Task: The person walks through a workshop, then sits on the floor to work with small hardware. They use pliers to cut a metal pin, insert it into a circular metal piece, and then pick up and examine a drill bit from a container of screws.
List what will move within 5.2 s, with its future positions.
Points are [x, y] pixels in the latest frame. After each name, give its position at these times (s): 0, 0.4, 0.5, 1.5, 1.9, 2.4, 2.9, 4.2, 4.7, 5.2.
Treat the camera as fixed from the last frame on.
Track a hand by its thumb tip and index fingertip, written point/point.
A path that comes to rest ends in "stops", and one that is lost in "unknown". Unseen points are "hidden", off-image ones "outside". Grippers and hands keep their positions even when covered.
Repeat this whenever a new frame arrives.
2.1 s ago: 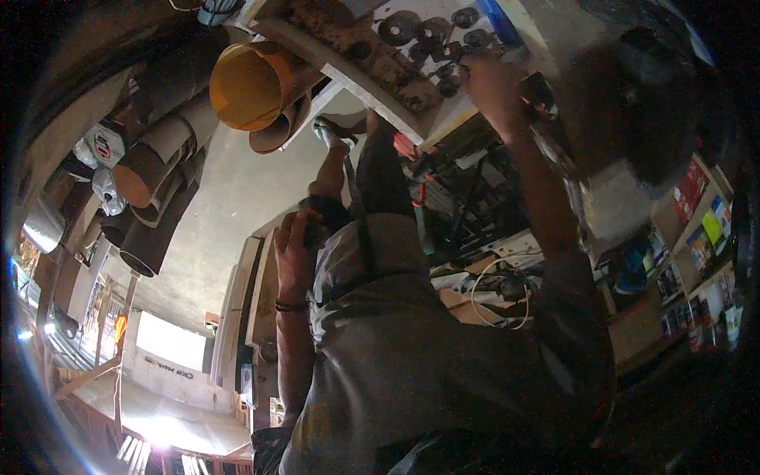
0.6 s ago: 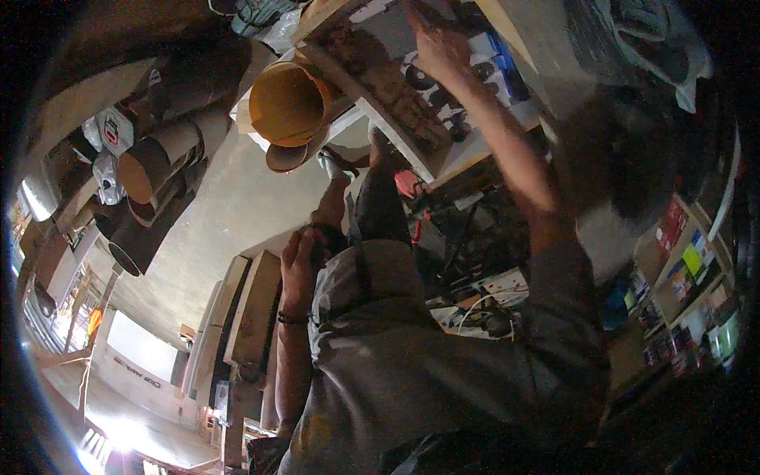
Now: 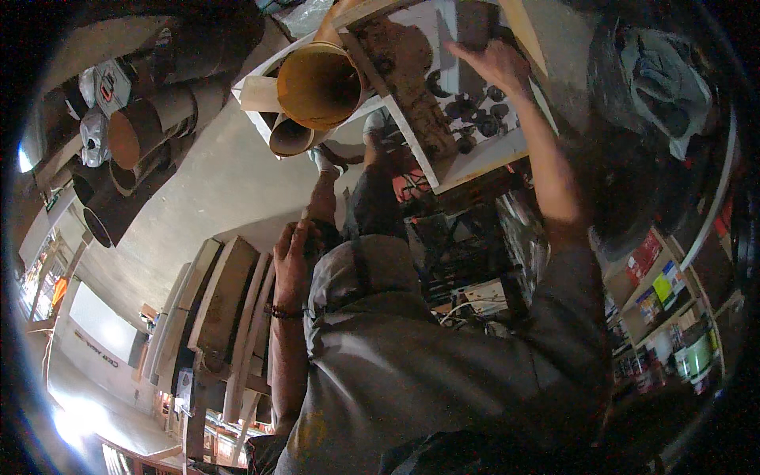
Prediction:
blue plastic case: [525, 95] [525, 95] [525, 95] [511, 71] [504, 76] [497, 91] [488, 89] hidden hidden hidden
round metal hole saw cup: [312, 241] [313, 244] hidden hidden hidden [304, 244] [305, 238] [196, 339] [141, 358] [121, 357]
metal arbor with bent pin: hidden hidden hidden hidden hidden hidden hidden [181, 324] [130, 334] [113, 312]
left hand: [301, 225]/[314, 233] [302, 223]/[313, 230] [311, 221]/[318, 227] [303, 236]/[300, 231] [290, 227]/[301, 230] [291, 224]/[304, 227] [299, 226]/[301, 219] [186, 338]/[184, 330] [137, 357]/[138, 356] [122, 360]/[119, 355]
right hand: [450, 61]/[479, 57] [447, 66]/[491, 53] [454, 55]/[477, 55] [507, 110]/[512, 116] [486, 109]/[519, 111] [502, 121]/[518, 112] [481, 120]/[495, 110] [174, 326]/[173, 318] [126, 335]/[129, 332] [110, 314]/[112, 310]

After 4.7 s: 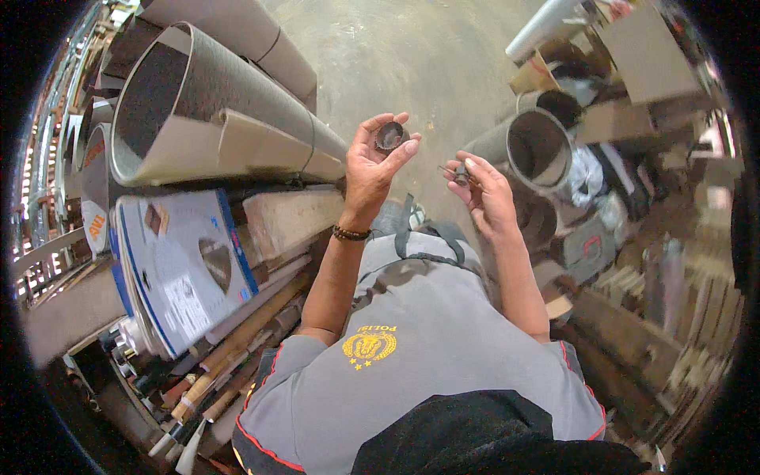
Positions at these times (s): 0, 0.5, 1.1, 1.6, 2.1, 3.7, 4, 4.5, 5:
round metal hole saw cup: [391, 137] outside outside outside outside hidden hidden hidden hidden
metal arbor with bent pin: [460, 173] [431, 6] outside outside outside hidden hidden hidden hidden
left hand: [411, 144]/[395, 115] outside outside outside outside unknown
right hand: [470, 163]/[459, 157] outside/[431, 2] outside outside outside unknown

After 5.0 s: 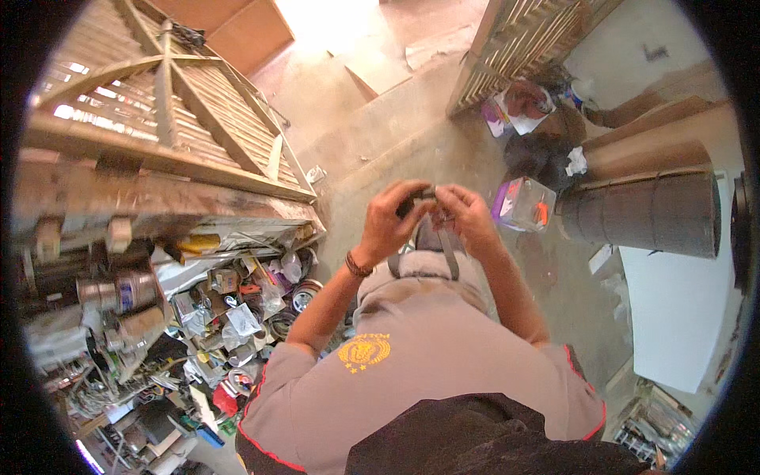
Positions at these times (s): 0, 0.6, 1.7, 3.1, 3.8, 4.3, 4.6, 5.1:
round metal hole saw cup: [406, 207] outside outside outside [157, 18] [138, 36] [133, 37] hidden
metal arbor with bent pin: [427, 195] outside outside outside [156, 17] [138, 36] [132, 37] [141, 21]
left hand: [424, 201]/[424, 183] outside outside outside [155, 20]/[157, 18] [137, 36]/[138, 37] [133, 35]/[134, 36] [139, 22]/[140, 23]
right hand: [440, 188]/[430, 192] outside outside outside [154, 16]/[157, 15] [139, 30]/[141, 29] [141, 24]/[143, 23] [139, 18]/[141, 17]

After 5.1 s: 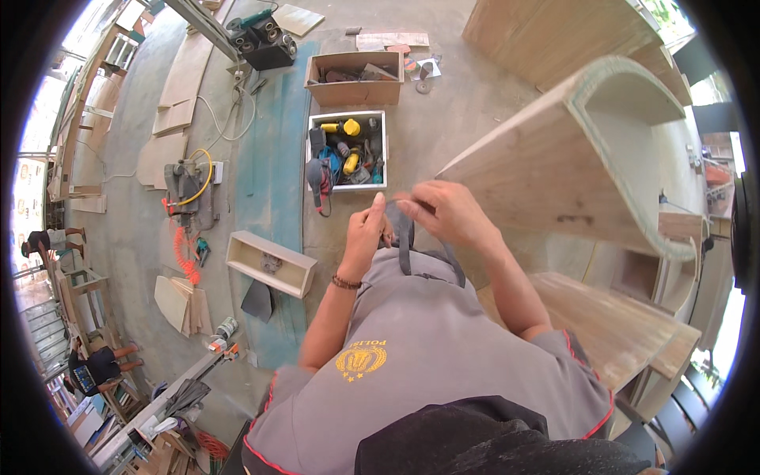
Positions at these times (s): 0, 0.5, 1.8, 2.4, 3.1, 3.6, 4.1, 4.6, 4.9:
metal arbor with bent pin: [401, 232] [458, 37] outside outside [394, 19] [406, 37] [406, 34] [396, 29] [354, 16]
left hand: [378, 197]/[382, 232] [463, 20]/[458, 39] outside outside [392, 22]/[394, 19] [406, 40]/[407, 39] [406, 37]/[406, 38] [396, 27]/[397, 30] [353, 9]/[355, 20]
right hand: [410, 203]/[423, 206] [494, 50]/[494, 62] outside outside [329, 7]/[325, 8] [353, 28]/[352, 35] [349, 22]/[352, 23] [345, 80]/[343, 84] [352, 83]/[353, 94]

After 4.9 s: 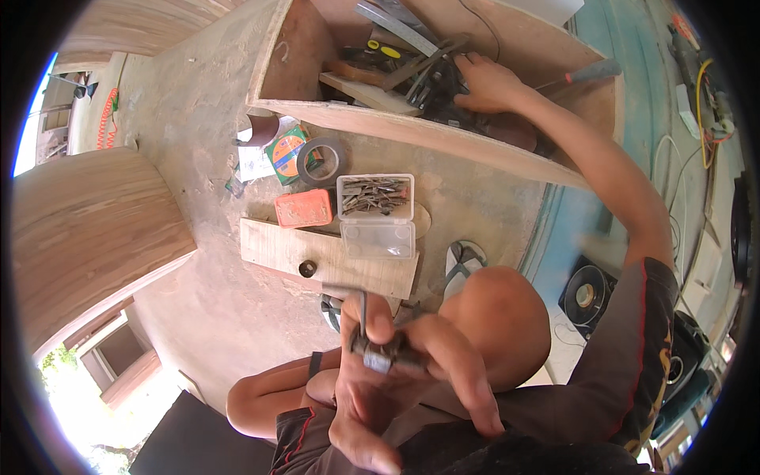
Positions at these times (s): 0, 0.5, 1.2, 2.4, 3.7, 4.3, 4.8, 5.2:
metal arbor with bent pin: [378, 348] [289, 38] [273, 60] [291, 52] hidden hidden [293, 56] [271, 119]
steel ruler: [404, 31] [396, 32] [396, 42] hidden hidden hidden [365, 68] [365, 68]
left hand: [359, 430]/[380, 302] [339, 38]/[289, 36] [325, 34]/[277, 49] [300, 34]/[298, 47] [317, 24]/[302, 32] [325, 30]/[311, 38] [260, 43]/[311, 41] [227, 105]/[281, 98]
right hand: [456, 99]/[458, 61] [447, 95]/[457, 60] [468, 78]/[465, 65] [498, 67]/[518, 63] [494, 111]/[491, 102] [513, 85]/[517, 82] [493, 110]/[494, 105] [495, 108]/[494, 101]

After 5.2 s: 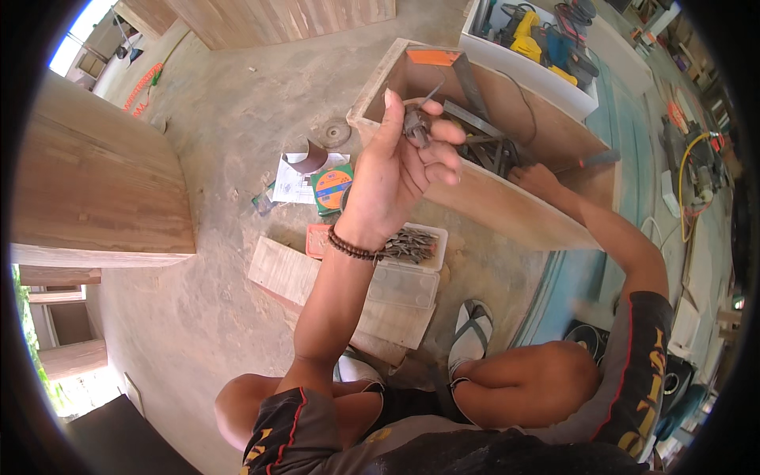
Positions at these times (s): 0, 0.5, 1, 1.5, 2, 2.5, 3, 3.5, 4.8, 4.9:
metal arbor with bent pin: [417, 126] [409, 155] [396, 166] [369, 174] [414, 164] [420, 187] [433, 198] [436, 208] [420, 198] [420, 199]
orange-handled pliers: hidden hidden hidden [518, 170] [549, 177] [488, 195] [540, 223] [594, 248] [501, 235] [491, 237]
left hand: [382, 97]/[433, 114] [370, 121]/[424, 144] [356, 123]/[414, 161] [359, 138]/[375, 165] [395, 139]/[408, 169] [418, 167]/[415, 194] [429, 183]/[424, 207] [435, 186]/[425, 214] [395, 171]/[422, 193] [398, 170]/[427, 191]
right hand: [517, 186]/[517, 180] [523, 182]/[516, 174] [521, 179]/[519, 173] [535, 159]/[537, 158] [571, 123]/[541, 130] [484, 224]/[494, 194] [487, 226]/[514, 212] [504, 239]/[525, 221] [484, 280]/[476, 232] [484, 283]/[474, 232]

